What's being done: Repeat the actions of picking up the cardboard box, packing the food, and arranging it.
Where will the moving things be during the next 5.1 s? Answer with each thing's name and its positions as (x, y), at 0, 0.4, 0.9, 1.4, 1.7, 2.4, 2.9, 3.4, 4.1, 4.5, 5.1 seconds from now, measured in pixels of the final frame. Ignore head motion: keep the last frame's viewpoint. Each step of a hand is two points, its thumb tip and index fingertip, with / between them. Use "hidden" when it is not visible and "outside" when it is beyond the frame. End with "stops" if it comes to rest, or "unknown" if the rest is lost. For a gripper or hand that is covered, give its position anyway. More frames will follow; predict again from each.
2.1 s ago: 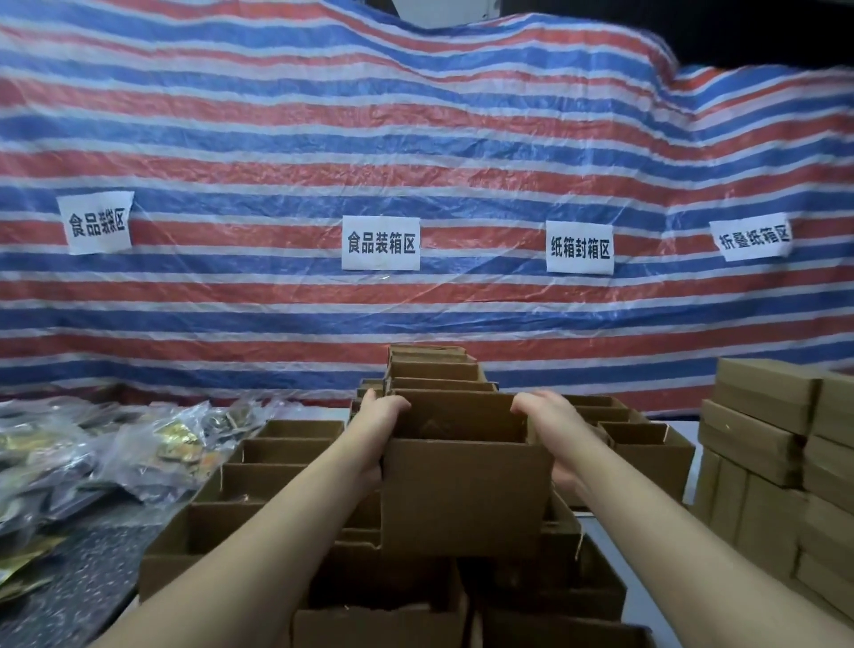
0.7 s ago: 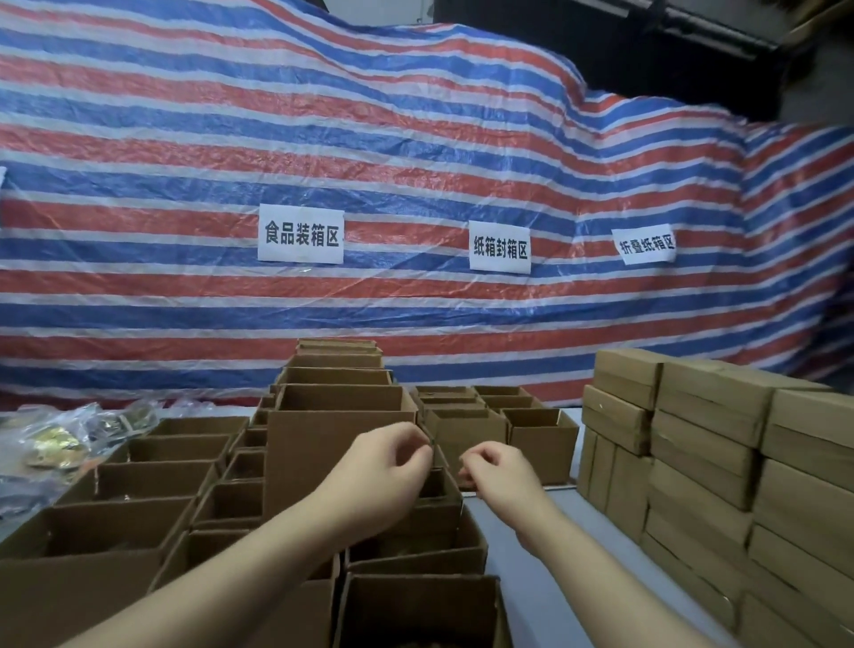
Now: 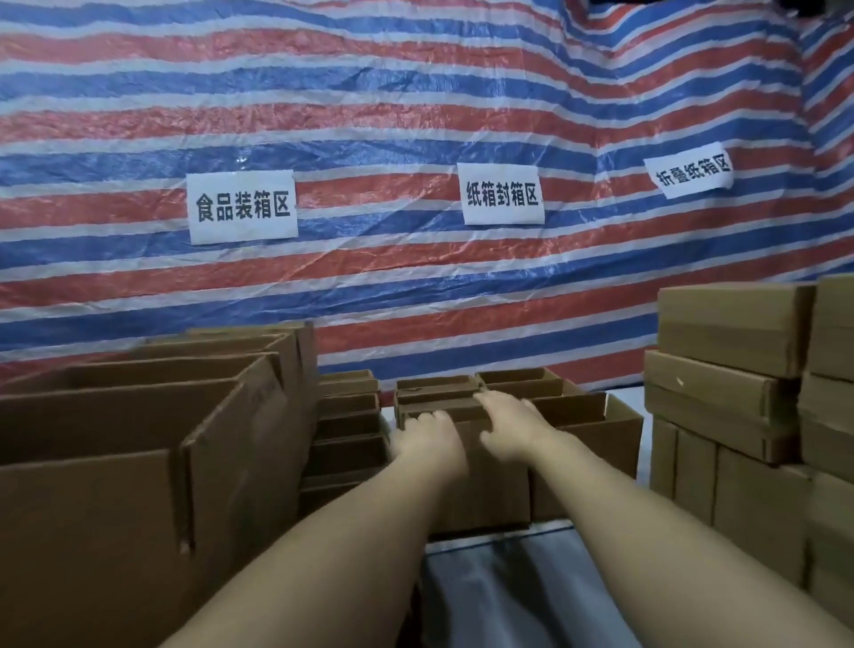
open cardboard box: (478, 481) (480, 458) hidden hidden hidden hidden hidden hidden hidden hidden hidden
left hand: (455, 458)/(443, 422) (462, 478)/(459, 414) (646, 352)/(619, 319) unknown
right hand: (480, 434)/(471, 389) (490, 445)/(465, 433) (668, 290)/(742, 357) unknown

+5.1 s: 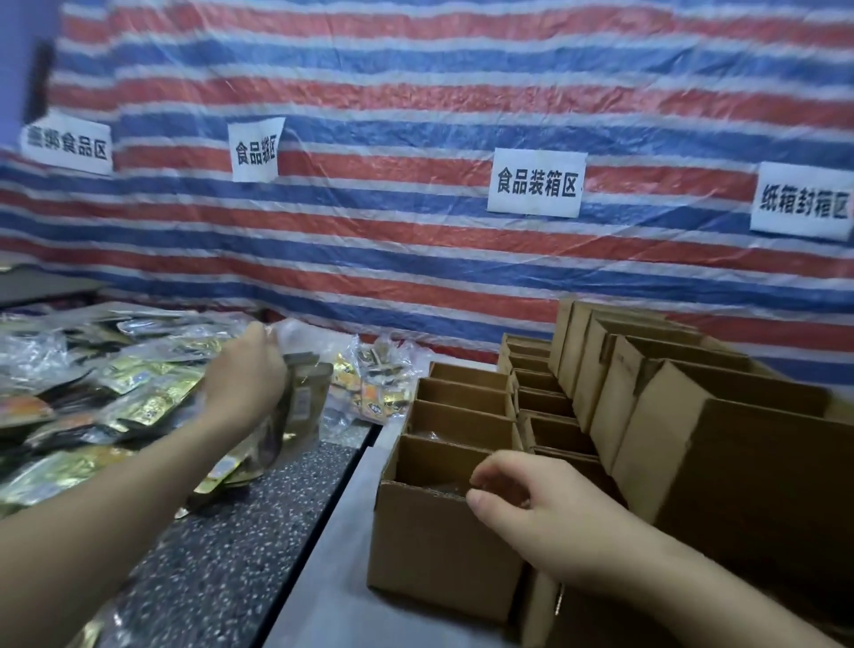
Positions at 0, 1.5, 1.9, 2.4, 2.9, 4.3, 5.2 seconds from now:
clear bag of gold food packets: (287, 408) outside outside outside hidden hidden hidden
left hand: (269, 328)/(268, 354) outside outside outside outside outside (366, 403)/(371, 404)
right hand: (454, 493)/(454, 477) outside outside outside unknown

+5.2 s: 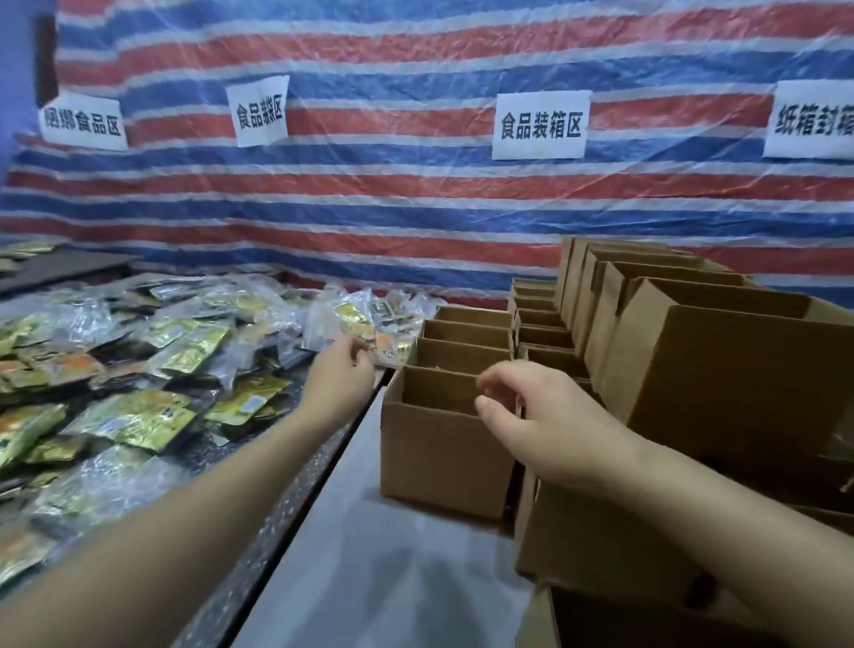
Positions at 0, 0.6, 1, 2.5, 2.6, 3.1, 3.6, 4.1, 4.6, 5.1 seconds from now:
open cardboard box: (640, 623) (640, 623) (640, 623) (640, 623) (640, 623) (640, 623) (640, 623) (640, 623) (640, 623) outside
clear bag of gold food packets: (340, 318) (337, 326) (345, 337) (781, 458) (769, 454) (785, 488) outside outside hidden outside
left hand: (365, 347)/(371, 347) (349, 361)/(348, 339) (326, 316)/(337, 311) outside (801, 233)/(790, 181) (754, 303)/(675, 302) (787, 298)/(704, 388) outside (641, 531)/(666, 560) outside
right hand: (467, 397)/(463, 371) (404, 326)/(409, 324) (392, 328)/(396, 329) (720, 344)/(703, 338) (737, 347)/(669, 352) (746, 355)/(724, 364) (829, 376)/(753, 387) outside/(797, 369) outside outside

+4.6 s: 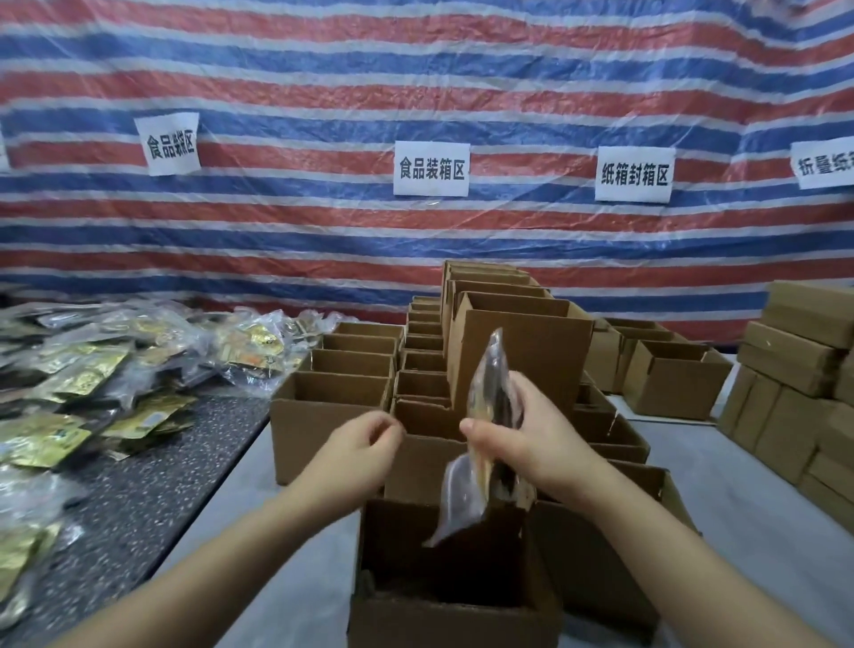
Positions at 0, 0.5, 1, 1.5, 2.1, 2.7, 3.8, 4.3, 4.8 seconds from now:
open cardboard box: (451, 588) (441, 608) (445, 598) (449, 595) (448, 602) (419, 608) (399, 273) (406, 306) (402, 303)
clear bag of gold food packets: (486, 428) (453, 558) (400, 583) (404, 579) (425, 598) (425, 598) hidden hidden hidden
left hand: (401, 424)/(411, 436) (408, 489)/(403, 502) (406, 482)/(398, 507) (410, 477)/(403, 501) (402, 468)/(394, 474) (341, 488)/(365, 495) (353, 229)/(366, 238) (372, 262)/(380, 275) (380, 244)/(367, 255)
right hand: (453, 423)/(468, 381) (436, 574)/(445, 568) (406, 580)/(414, 561) (437, 598)/(435, 596) (441, 489)/(447, 498) (472, 514)/(445, 504) (432, 228)/(420, 228) (429, 271)/(424, 267) (421, 256)/(431, 241)

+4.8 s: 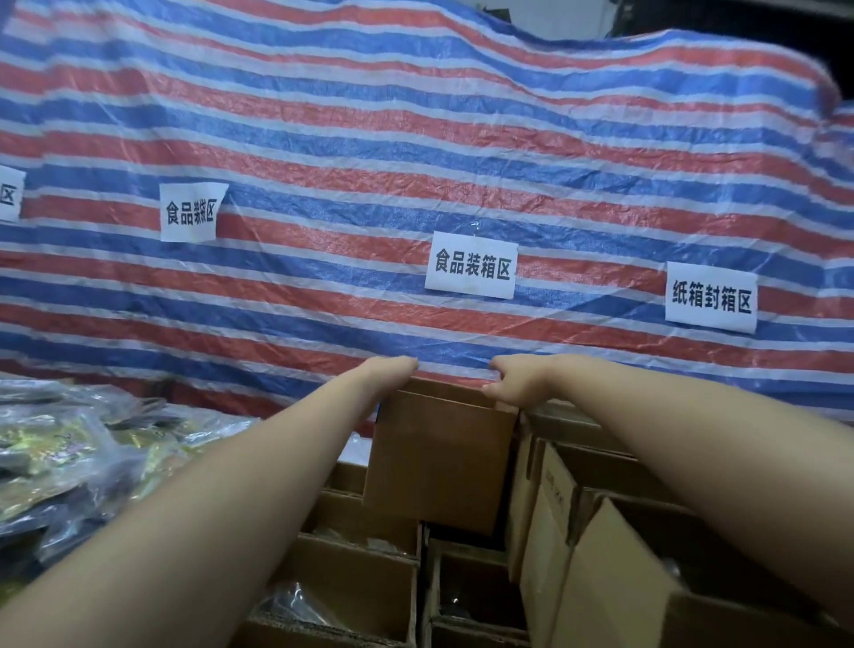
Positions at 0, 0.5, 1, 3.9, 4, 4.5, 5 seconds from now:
left hand: (415, 358)/(391, 370) (455, 368)/(440, 363) outside outside outside outside outside
right hand: (478, 382)/(488, 359) (612, 378)/(603, 379) outside unknown

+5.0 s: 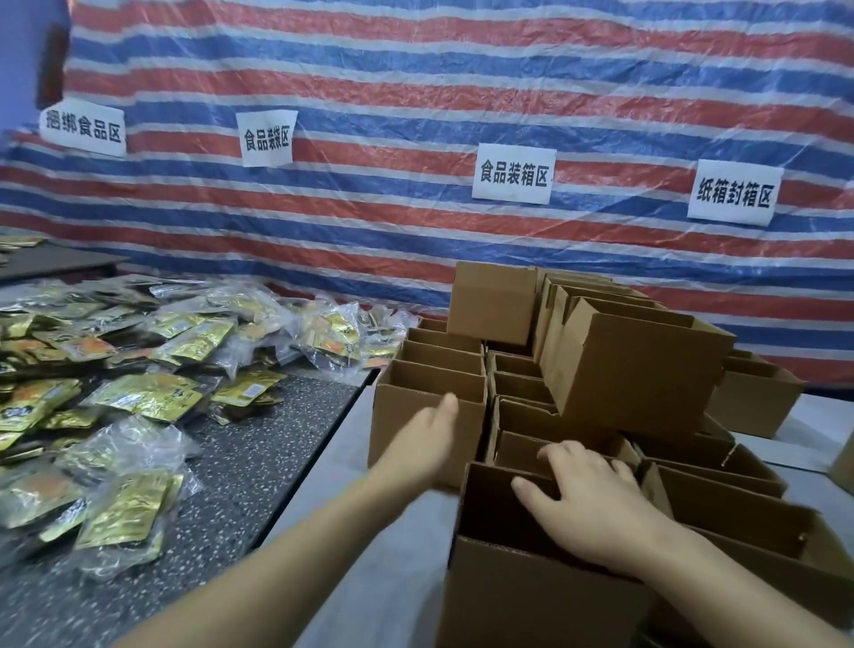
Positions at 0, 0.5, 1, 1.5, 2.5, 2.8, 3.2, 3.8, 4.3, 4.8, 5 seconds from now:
open cardboard box: (547, 575) (573, 568) (573, 568) (573, 568) (573, 568) (573, 568) (552, 603) (584, 577) (584, 580) (544, 576) (548, 560)
clear bag of gold food packets: (327, 334) (327, 334) (329, 327) (333, 314) (672, 333) (623, 398) (544, 533) hidden hidden hidden hidden
left hand: (451, 392)/(457, 417) (317, 365)/(330, 335) (323, 362)/(337, 329) (317, 325)/(321, 318) (606, 304)/(593, 297) (551, 329)/(560, 316) (486, 476)/(500, 488) (481, 483)/(500, 500) (480, 475)/(500, 494) (483, 458)/(490, 483) (347, 431)/(340, 435)
right hand: (510, 468)/(530, 438) (423, 324)/(430, 318) (375, 320)/(378, 324) (383, 300)/(384, 304) (652, 318)/(626, 298) (602, 388)/(592, 342) (532, 550)/(529, 528) (555, 591)/(536, 582) unknown

